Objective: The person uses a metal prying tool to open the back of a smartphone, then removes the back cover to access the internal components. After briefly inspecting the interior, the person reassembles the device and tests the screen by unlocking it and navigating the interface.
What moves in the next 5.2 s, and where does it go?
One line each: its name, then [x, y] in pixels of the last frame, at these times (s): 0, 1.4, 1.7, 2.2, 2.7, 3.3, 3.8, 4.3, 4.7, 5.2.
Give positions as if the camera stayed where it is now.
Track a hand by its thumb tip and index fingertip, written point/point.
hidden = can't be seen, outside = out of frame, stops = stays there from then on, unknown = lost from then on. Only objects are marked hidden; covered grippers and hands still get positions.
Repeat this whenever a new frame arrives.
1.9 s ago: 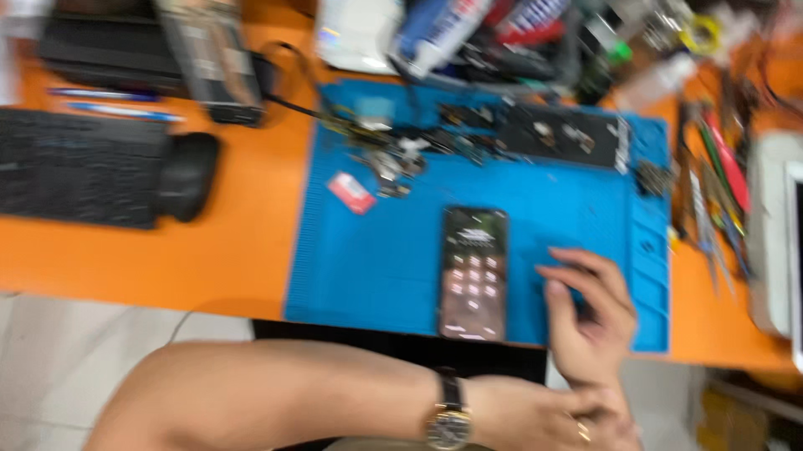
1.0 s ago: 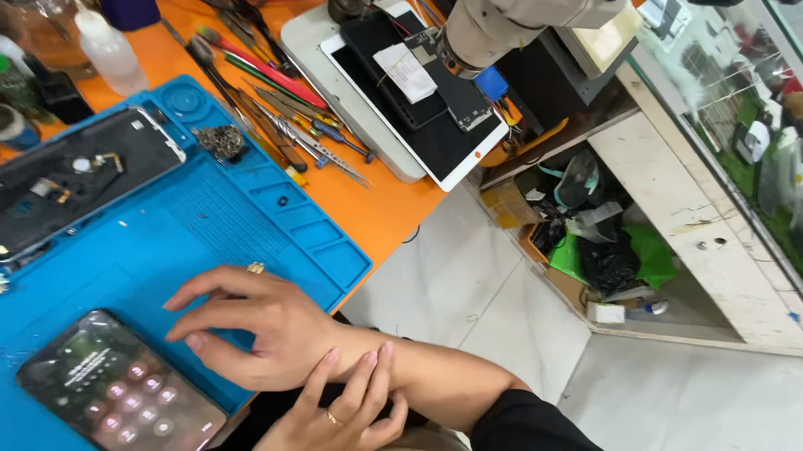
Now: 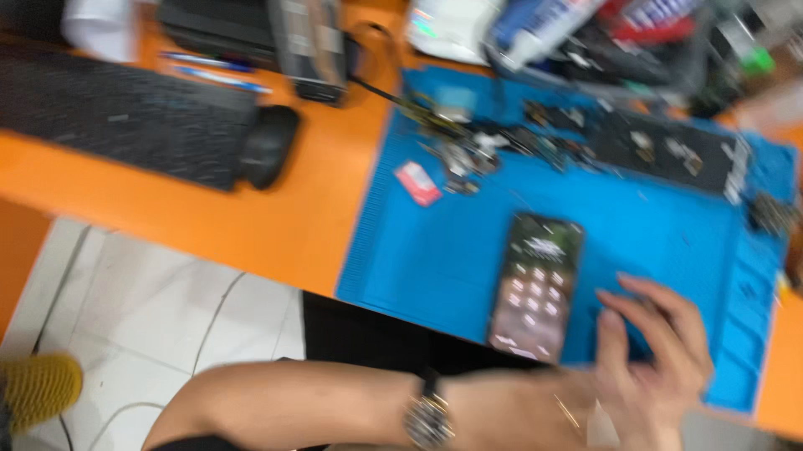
right hand: [614, 311]/[606, 302] [540, 374]/[538, 327] [553, 368]/[551, 308] [590, 357]/[578, 289] [565, 284]/[580, 223] [582, 318]/[583, 275] [555, 296]/[566, 236] [567, 324]/[568, 265] [549, 288]/[558, 230] [573, 338]/[569, 269]

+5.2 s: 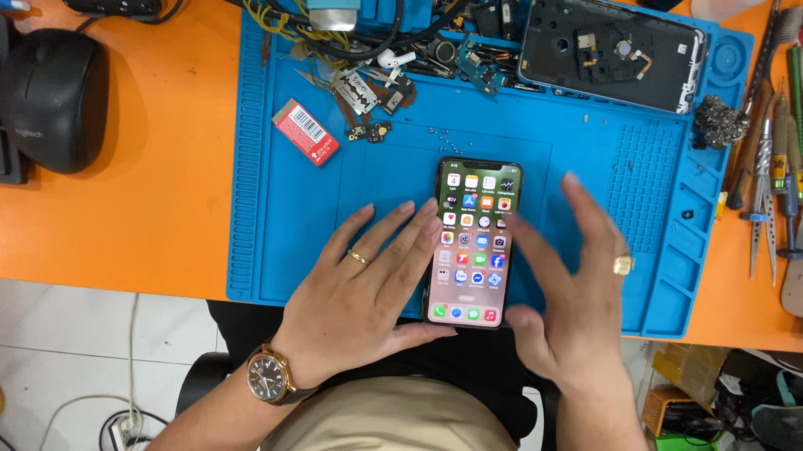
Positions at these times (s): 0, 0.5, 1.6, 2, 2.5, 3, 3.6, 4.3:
gold-edged smartphone with lit screen: [473, 243] [473, 243] [469, 246] [472, 242] [449, 256] [435, 272] [443, 263] [446, 268]
left hand: [460, 341]/[440, 233] [462, 341]/[440, 232] [450, 345]/[428, 233] [419, 373]/[389, 207] [379, 238]/[503, 222] [358, 265]/[496, 249] [374, 253]/[477, 225] [372, 255]/[496, 250]
right hand: [514, 318]/[508, 226] [512, 320]/[496, 238] [490, 314]/[515, 248] [494, 310]/[518, 230] [506, 333]/[554, 249] [460, 413]/[457, 359] [407, 427]/[407, 370] outside/[407, 376]

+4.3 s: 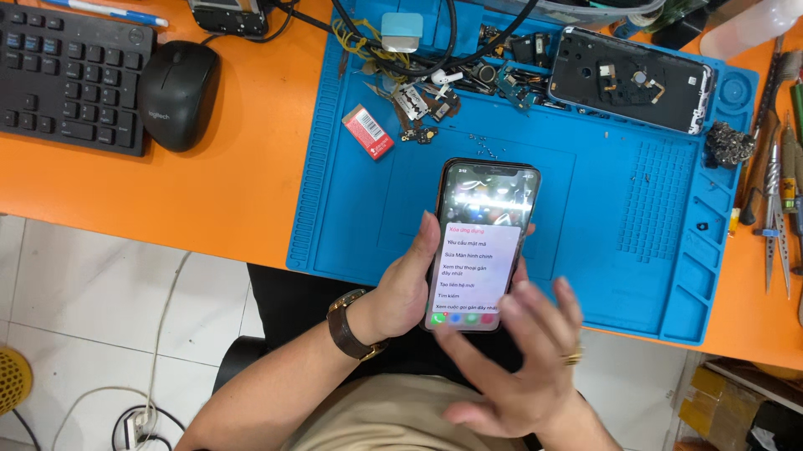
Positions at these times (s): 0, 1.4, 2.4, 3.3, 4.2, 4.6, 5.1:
gold-edged smartphone with lit screen: [481, 246] [499, 261] [489, 253] stops
left hand: [423, 220]/[526, 231] [454, 245]/[526, 285] [438, 229]/[510, 242] [426, 221]/[497, 222] [432, 223]/[507, 226] [431, 225]/[506, 230] [431, 226]/[509, 234]
right hand: [450, 426]/[441, 338] [518, 349]/[538, 239] [451, 444]/[434, 345] [455, 436]/[435, 342] [458, 447]/[440, 346] [458, 450]/[436, 349] outside/[435, 351]

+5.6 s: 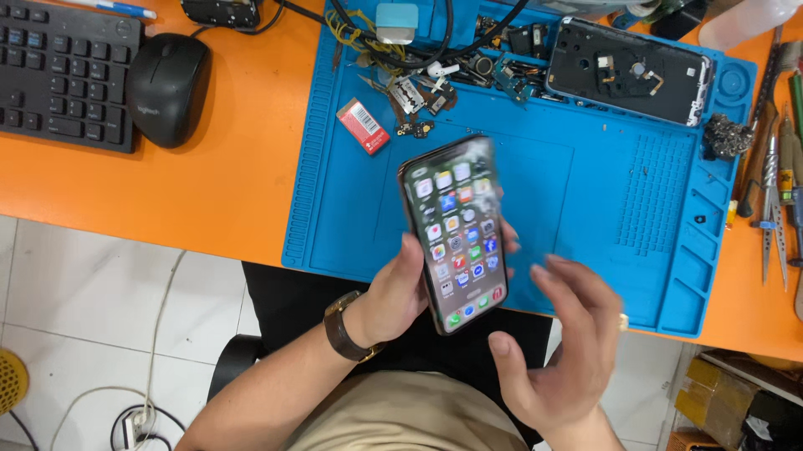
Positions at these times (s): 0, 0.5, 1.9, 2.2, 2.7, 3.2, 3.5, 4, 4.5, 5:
gold-edged smartphone with lit screen: [454, 236] [479, 253] [481, 247] [491, 252] [486, 260] [481, 259] [474, 260] [468, 264] [466, 264] [474, 267]
left hand: [413, 245]/[494, 202] [492, 308]/[494, 216] [455, 303]/[504, 219] [477, 315]/[511, 225] [460, 317]/[511, 231] [457, 313]/[504, 225] [446, 307]/[501, 223] [434, 313]/[500, 226] [425, 314]/[498, 220] [453, 326]/[512, 239]
right hand: [500, 338]/[538, 280] [463, 356]/[514, 252] [460, 350]/[526, 245] [449, 346]/[518, 240] [462, 354]/[513, 244] [461, 355]/[514, 246] [459, 357]/[516, 249] [457, 358]/[512, 249] [456, 348]/[518, 250] [453, 349]/[516, 254]

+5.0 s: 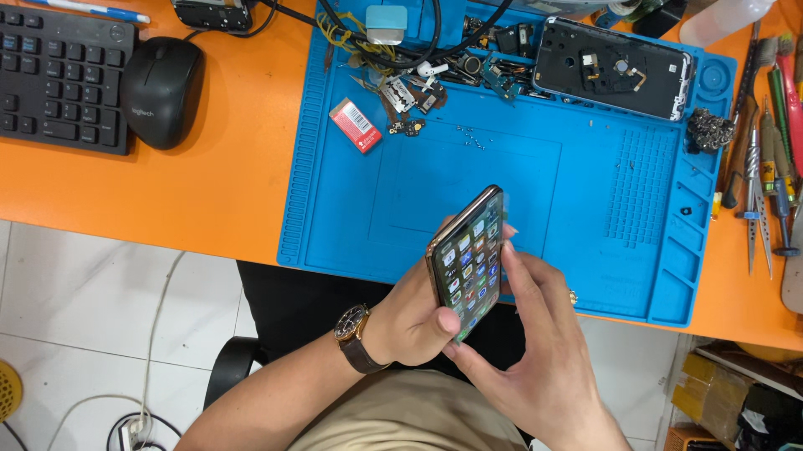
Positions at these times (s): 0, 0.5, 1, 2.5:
gold-edged smartphone with lit screen: [468, 263] [444, 248] [455, 254] [452, 251]
left hand: [448, 319]/[505, 235] [389, 243]/[494, 207] [397, 236]/[480, 254] [393, 235]/[505, 221]
right hand: [450, 346]/[509, 250] [494, 339]/[503, 253] [439, 413]/[434, 316] [428, 446]/[420, 348]

